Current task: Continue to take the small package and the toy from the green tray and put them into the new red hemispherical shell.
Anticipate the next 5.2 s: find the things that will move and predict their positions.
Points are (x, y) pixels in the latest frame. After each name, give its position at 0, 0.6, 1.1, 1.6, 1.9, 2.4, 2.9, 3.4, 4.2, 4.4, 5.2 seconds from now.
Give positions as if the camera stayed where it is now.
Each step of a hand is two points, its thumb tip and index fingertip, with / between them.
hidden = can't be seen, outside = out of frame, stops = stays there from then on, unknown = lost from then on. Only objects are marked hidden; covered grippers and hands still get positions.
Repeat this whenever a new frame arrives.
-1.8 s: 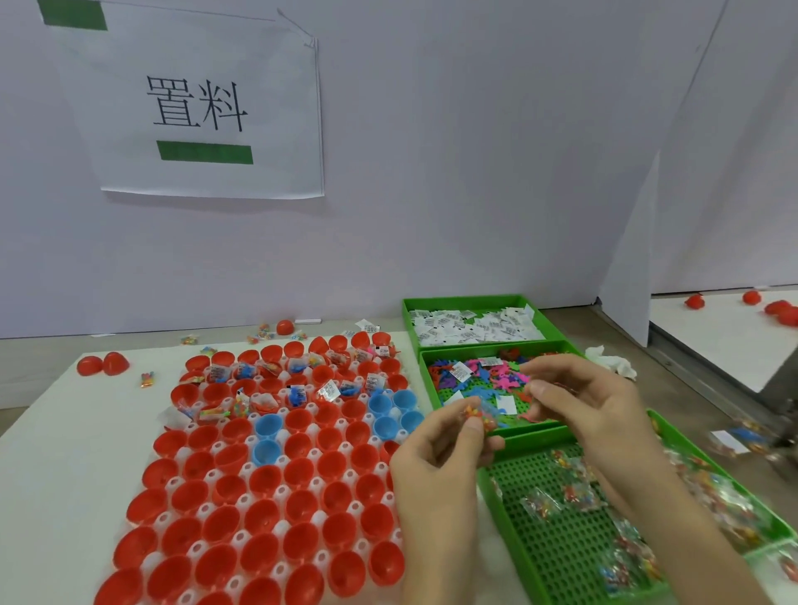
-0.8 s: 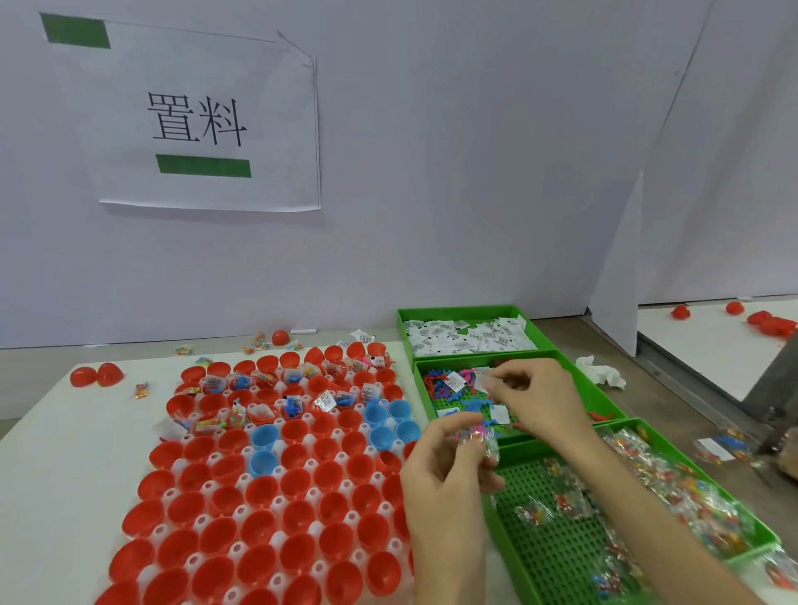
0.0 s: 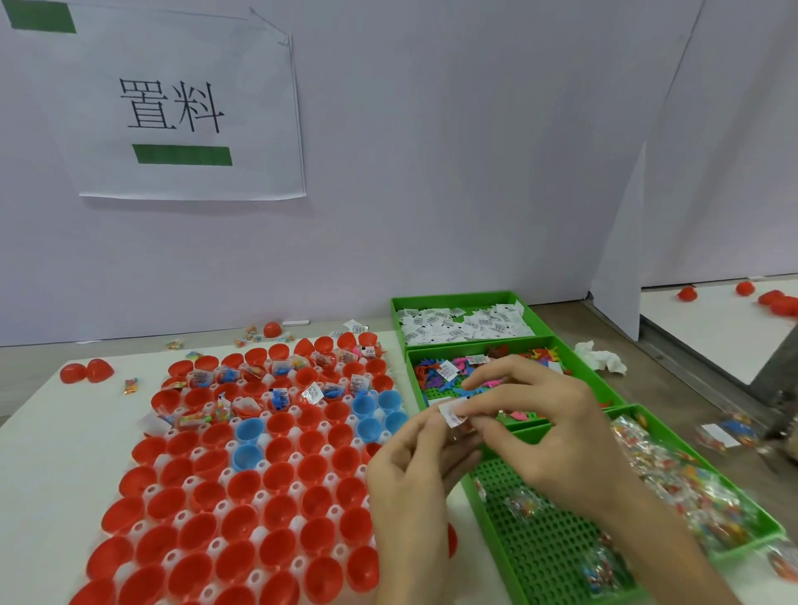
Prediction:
clear packet of colorful pieces: (461, 430) (444, 415) (445, 418) (441, 418) (439, 417) (436, 417) (441, 419) (444, 421) (454, 426) stops
pink plastic toy: hidden hidden hidden hidden hidden hidden hidden (490, 409) (454, 415) (454, 419) (464, 425)
left hand: (444, 409)/(470, 401) (442, 415)/(452, 401) (444, 418)/(454, 401) (441, 417)/(448, 399) (437, 416)/(444, 399) (433, 413)/(440, 398) (438, 415)/(445, 400) (443, 416)/(449, 401) (451, 417)/(455, 400) (450, 418)/(455, 402) (461, 422)/(466, 396)
right hand: (474, 414)/(456, 408) (517, 516)/(514, 489) (505, 455)/(509, 447) (468, 420)/(455, 419) (471, 414)/(461, 430) (476, 412)/(477, 437) (485, 423)/(485, 433) (496, 398)/(480, 392) (466, 416)/(468, 404) (465, 418)/(460, 411) (457, 408)/(448, 393)

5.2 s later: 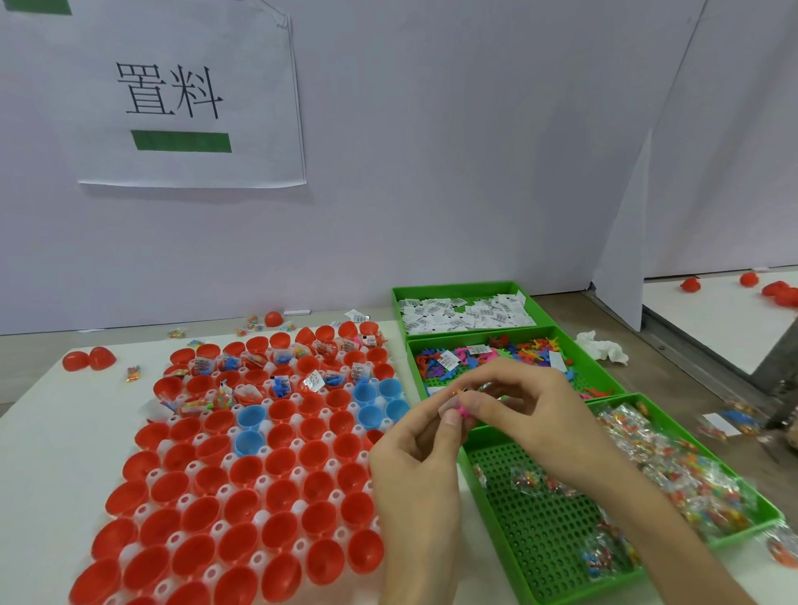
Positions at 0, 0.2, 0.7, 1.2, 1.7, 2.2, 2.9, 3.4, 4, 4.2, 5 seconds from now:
clear packet of colorful pieces: (459, 413) (460, 413) (464, 411) (467, 412) (467, 400) (458, 397) (475, 404) (465, 401) hidden hidden hidden
small white printed sachet: (450, 404) (453, 397) (466, 409) (470, 405) (467, 398) (461, 395) (474, 402) (467, 398) hidden hidden hidden
pink plastic toy: (464, 410) (464, 408) (466, 403) (475, 412) (469, 399) (481, 402) (478, 407) (462, 401) hidden hidden hidden
left hand: (461, 408)/(466, 382) (461, 407)/(456, 389) (456, 399)/(468, 389) (462, 411)/(475, 397) (462, 399)/(471, 383) (445, 396)/(454, 382) (471, 403)/(481, 391) (450, 399)/(460, 395) unknown
right hand: (457, 394)/(448, 379) (457, 399)/(446, 392) (467, 392)/(467, 391) (466, 423)/(476, 405) (468, 388)/(471, 384) (492, 404)/(500, 395) (471, 399)/(490, 396) (462, 410)/(459, 392) unknown

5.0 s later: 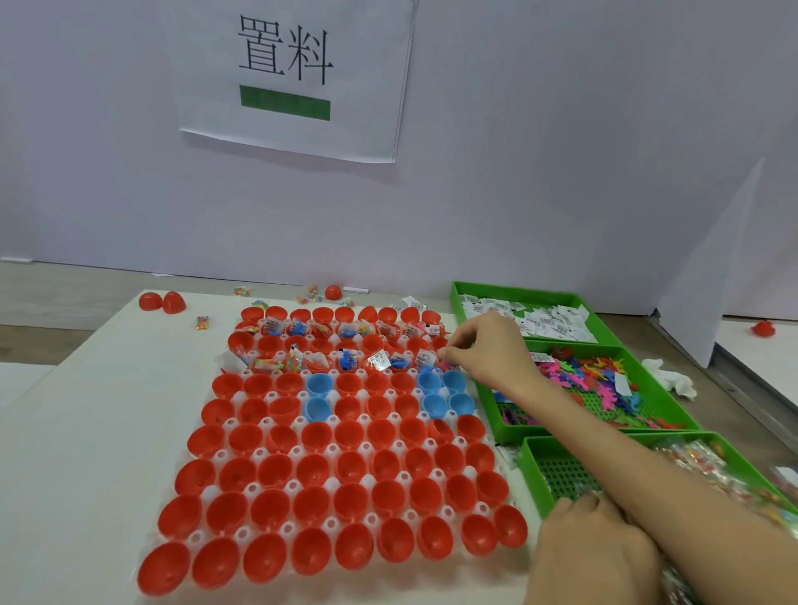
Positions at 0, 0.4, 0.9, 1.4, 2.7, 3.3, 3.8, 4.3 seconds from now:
small white printed sachet: hidden hidden hidden hidden hidden (610, 373) (609, 375) (607, 414)

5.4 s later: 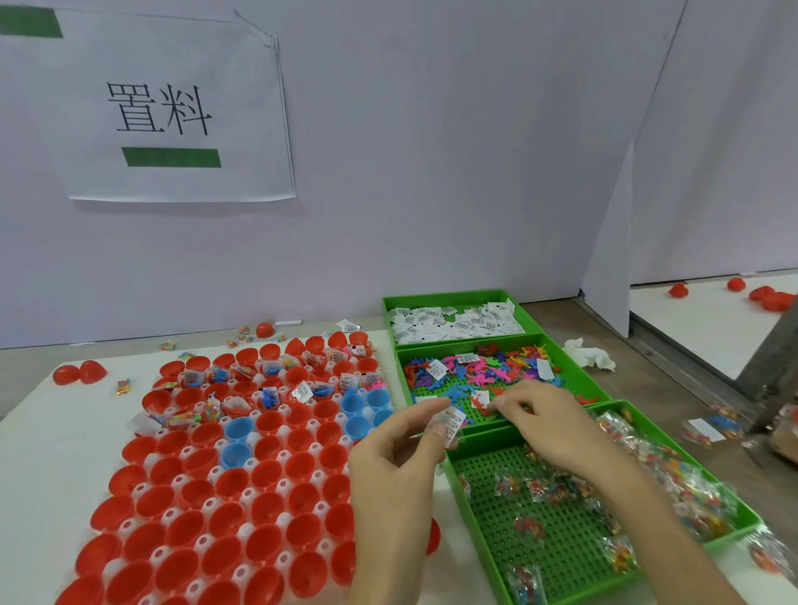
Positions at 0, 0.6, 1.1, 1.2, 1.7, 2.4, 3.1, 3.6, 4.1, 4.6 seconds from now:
small white printed sachet: (449, 423) (455, 428) (456, 428) (454, 427) (449, 419) (431, 409) (438, 413) (439, 407) (440, 402) hidden
pink plastic toy: hidden hidden hidden hidden (481, 374) (442, 419) (438, 428) (437, 423) (434, 410) hidden
left hand: (444, 419)/(452, 398) (449, 422)/(451, 405) (447, 423)/(439, 399) (446, 421)/(438, 397) (443, 415)/(439, 398) (430, 411)/(426, 398) (436, 424)/(438, 403) (434, 417)/(440, 400) (440, 423)/(442, 405) unknown
right hand: (493, 396)/(504, 417) (506, 404)/(487, 406) (506, 405)/(487, 416) (505, 404)/(489, 420) (479, 382)/(472, 356) (440, 416)/(444, 406) (440, 420)/(447, 404) (433, 404)/(432, 403) (441, 405)/(439, 395) unknown

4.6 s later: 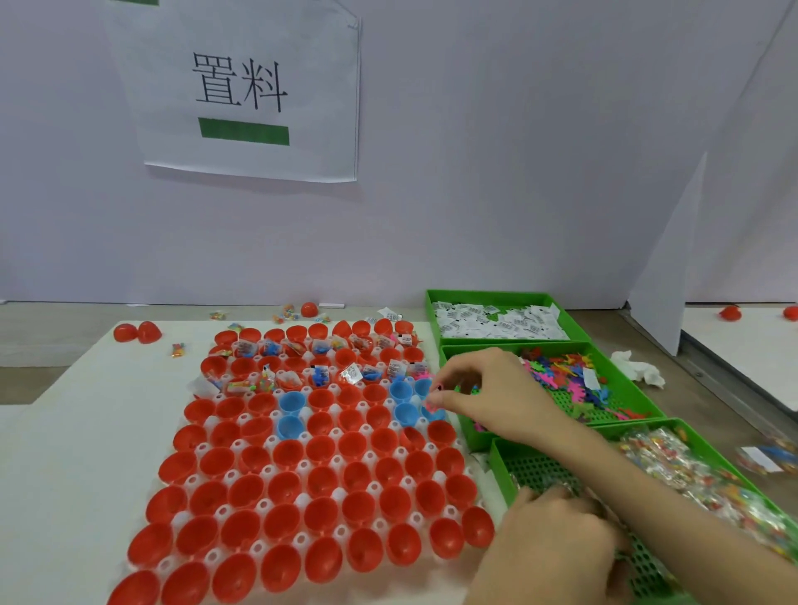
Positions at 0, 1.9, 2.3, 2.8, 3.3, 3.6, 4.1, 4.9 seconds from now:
clear packet of colorful pieces: hidden hidden (540, 430) (518, 421) (490, 413) (483, 415) (481, 414) (505, 427)
small white printed sachet: hidden hidden (550, 373) (537, 399) (500, 406) (495, 407) (492, 410) (511, 422)
red plastic toy: hidden hidden hidden hidden hidden hidden (526, 377) (507, 391)

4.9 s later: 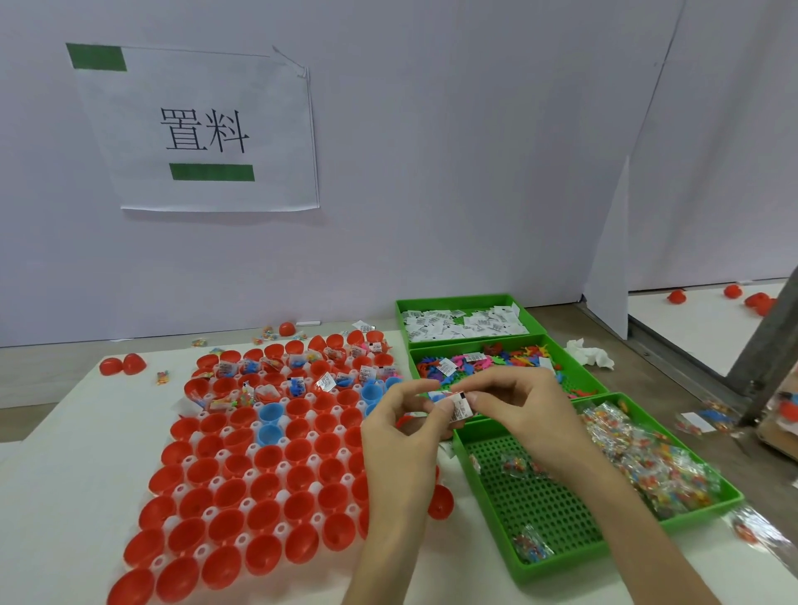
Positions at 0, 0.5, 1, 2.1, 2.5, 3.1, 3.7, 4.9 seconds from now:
clear packet of colorful pieces: (454, 410) (453, 410) (455, 419) (477, 360) hidden hidden (384, 416) (384, 416)
small white printed sachet: (459, 405) (450, 406) (454, 414) (479, 355) hidden hidden (384, 414) (384, 414)
red plastic toy: (477, 388) (464, 398) (456, 412) (482, 358) hidden hidden (384, 419) (384, 419)
left hand: (451, 398)/(445, 382) (447, 398)/(449, 387) (449, 410)/(457, 401) (517, 419)/(527, 428) unknown
right hand: (464, 395)/(449, 388) (472, 400)/(472, 386) (463, 416)/(460, 406) (474, 360)/(479, 354) unknown

